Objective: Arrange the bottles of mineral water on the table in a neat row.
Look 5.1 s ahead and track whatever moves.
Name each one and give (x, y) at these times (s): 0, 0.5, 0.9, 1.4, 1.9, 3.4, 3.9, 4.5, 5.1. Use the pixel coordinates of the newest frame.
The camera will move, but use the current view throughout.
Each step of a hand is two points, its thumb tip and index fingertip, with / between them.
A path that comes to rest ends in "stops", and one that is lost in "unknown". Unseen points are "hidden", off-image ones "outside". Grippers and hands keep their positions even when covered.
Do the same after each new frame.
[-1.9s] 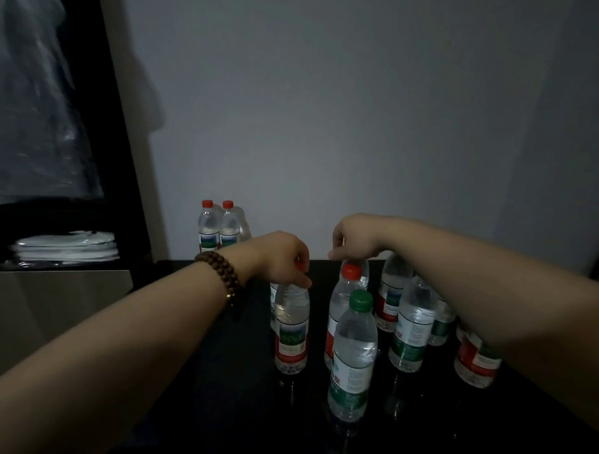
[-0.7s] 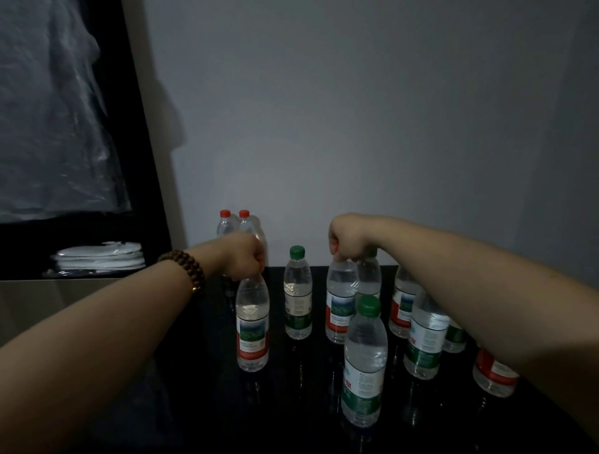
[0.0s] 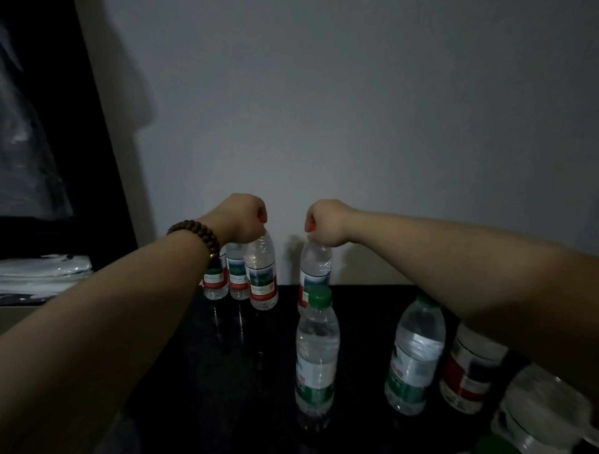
red-capped water bottle: (262, 268) (266, 257) (264, 263) (264, 264) (246, 290) stops
red-capped water bottle: (315, 268) (291, 263) (289, 259) (288, 257) (265, 276) stops
red-capped water bottle: (471, 367) (471, 367) (471, 367) (471, 367) (471, 367) (452, 332) (433, 300) (323, 258) (310, 262)
red-capped water bottle: hidden hidden hidden hidden outside outside (541, 293) (396, 259) (346, 261)
left hand: (261, 226)/(264, 220) (263, 219)/(269, 212) (264, 224)/(268, 214) (264, 226)/(266, 208) (321, 252)/(317, 249) (508, 312)/(502, 294) (465, 255)/(462, 248) (344, 221)/(345, 214) (311, 221)/(320, 220)
right hand: (317, 231)/(318, 231) (289, 227)/(288, 224) (287, 227)/(287, 225) (295, 222)/(295, 217) (354, 243)/(359, 243) outside (568, 258)/(567, 255) (405, 222)/(407, 218) (349, 229)/(344, 226)

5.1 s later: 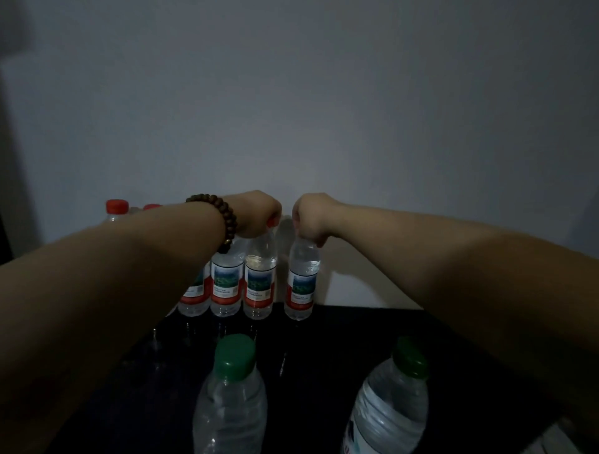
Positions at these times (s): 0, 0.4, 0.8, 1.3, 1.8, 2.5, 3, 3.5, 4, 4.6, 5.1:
red-capped water bottle: (260, 271) (260, 272) (258, 234) stops
red-capped water bottle: (302, 274) (290, 273) (287, 232) stops
red-capped water bottle: outside outside outside outside outside outside outside (532, 330) (353, 294) (323, 275) (355, 292)
green-capped water bottle: outside outside outside outside outside outside outside (439, 294) (285, 265) (277, 289) (299, 325)
left hand: (261, 222)/(273, 222) (268, 225)/(274, 213) (260, 228)/(248, 225) (408, 318)/(376, 301) outside outside outside (453, 228)/(443, 221) (311, 201)/(311, 201) (299, 233)/(294, 230) (321, 254)/(315, 245)
right hand: (308, 237)/(303, 233) (294, 225)/(297, 225) (336, 222)/(344, 225) (484, 271)/(477, 249) outside outside outside (536, 270)/(583, 277) (358, 253)/(361, 251) (327, 242)/(334, 240) (368, 308)/(391, 311)

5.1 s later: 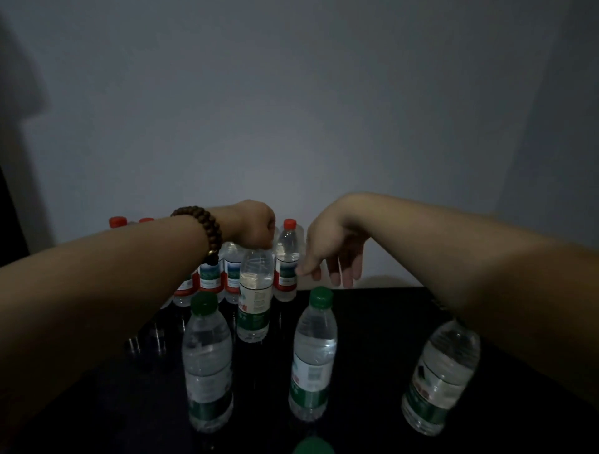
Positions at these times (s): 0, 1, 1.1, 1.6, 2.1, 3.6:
green-capped water bottle: (255, 290) (311, 273) (310, 269) (310, 270) (311, 267) (329, 288)
green-capped water bottle: (313, 356) (337, 277) (335, 272) (334, 265) (334, 262) (339, 273)
green-capped water bottle: (314, 447) hidden hidden hidden hidden outside
left hand: (272, 242)/(268, 236) (321, 242)/(322, 233) (318, 238)/(320, 230) (317, 228)/(320, 221) (319, 227)/(318, 212) (213, 316)/(204, 294)
right hand: (299, 273)/(321, 276) (342, 242)/(345, 240) (345, 238)/(342, 237) (340, 235)/(340, 226) (341, 238)/(344, 213) outside/(314, 445)

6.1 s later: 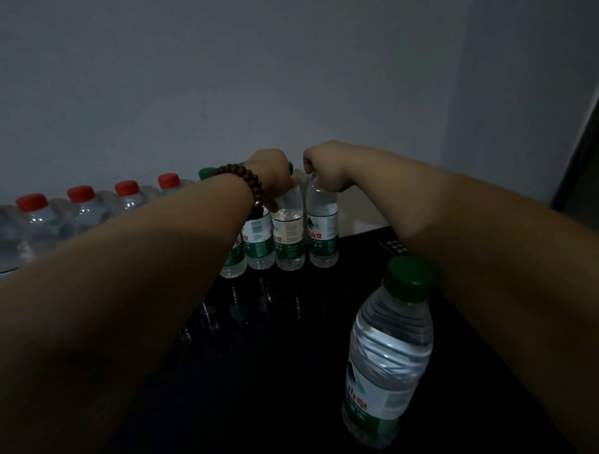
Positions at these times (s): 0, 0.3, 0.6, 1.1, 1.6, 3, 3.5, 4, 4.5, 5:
green-capped water bottle: (322, 221) (314, 214) (313, 212) (313, 207) stops
green-capped water bottle: (387, 354) (387, 354) (387, 354) (387, 354) (387, 354) (353, 215) (344, 203) (341, 201) (322, 209) hidden
left hand: (292, 183)/(279, 183) (284, 176)/(276, 181) (282, 179)/(274, 175) (290, 188)/(283, 167) (351, 415)/(330, 371) (334, 265)/(331, 249) (317, 267)/(323, 252) (313, 269)/(318, 258) (121, 350)/(128, 333) outside
right hand: (324, 182)/(313, 170) (317, 176)/(304, 164) (311, 174)/(300, 162) (336, 183)/(351, 160) (448, 361)/(457, 310) (357, 257)/(363, 249) (352, 241)/(353, 246) (349, 247)/(350, 241) (209, 319)/(220, 291) outside

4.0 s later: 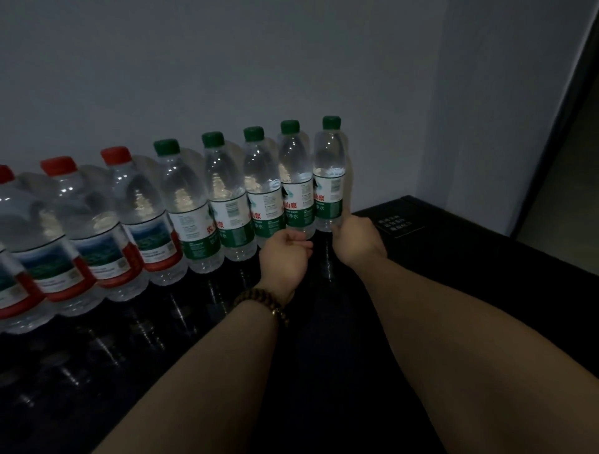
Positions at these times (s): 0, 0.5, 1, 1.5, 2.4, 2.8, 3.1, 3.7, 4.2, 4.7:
green-capped water bottle: (328, 175) (311, 177) hidden hidden hidden hidden hidden hidden hidden hidden
left hand: (302, 256)/(307, 242) (61, 376)/(71, 352) outside outside outside outside outside outside outside outside
right hand: (339, 228)/(340, 222) (180, 324)/(192, 288) outside outside outside outside outside outside outside outside

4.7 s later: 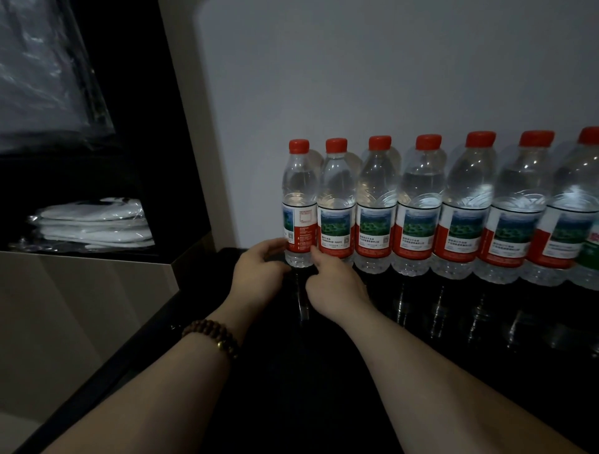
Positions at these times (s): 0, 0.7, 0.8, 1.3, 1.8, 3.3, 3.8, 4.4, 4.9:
left hand: (286, 272)/(289, 240) (286, 275)/(285, 240) (284, 277)/(286, 241) (285, 281)/(287, 238) (285, 275)/(281, 242) (325, 287)/(325, 246) (322, 291)/(332, 244) (324, 290)/(326, 239) (330, 291)/(325, 235)
right hand: (312, 281)/(312, 237) (314, 280)/(313, 238) (312, 282)/(309, 237) (314, 282)/(309, 237) (313, 284)/(309, 234) (354, 270)/(348, 243) (348, 270)/(343, 245) (347, 270)/(346, 238) (350, 269)/(350, 238)

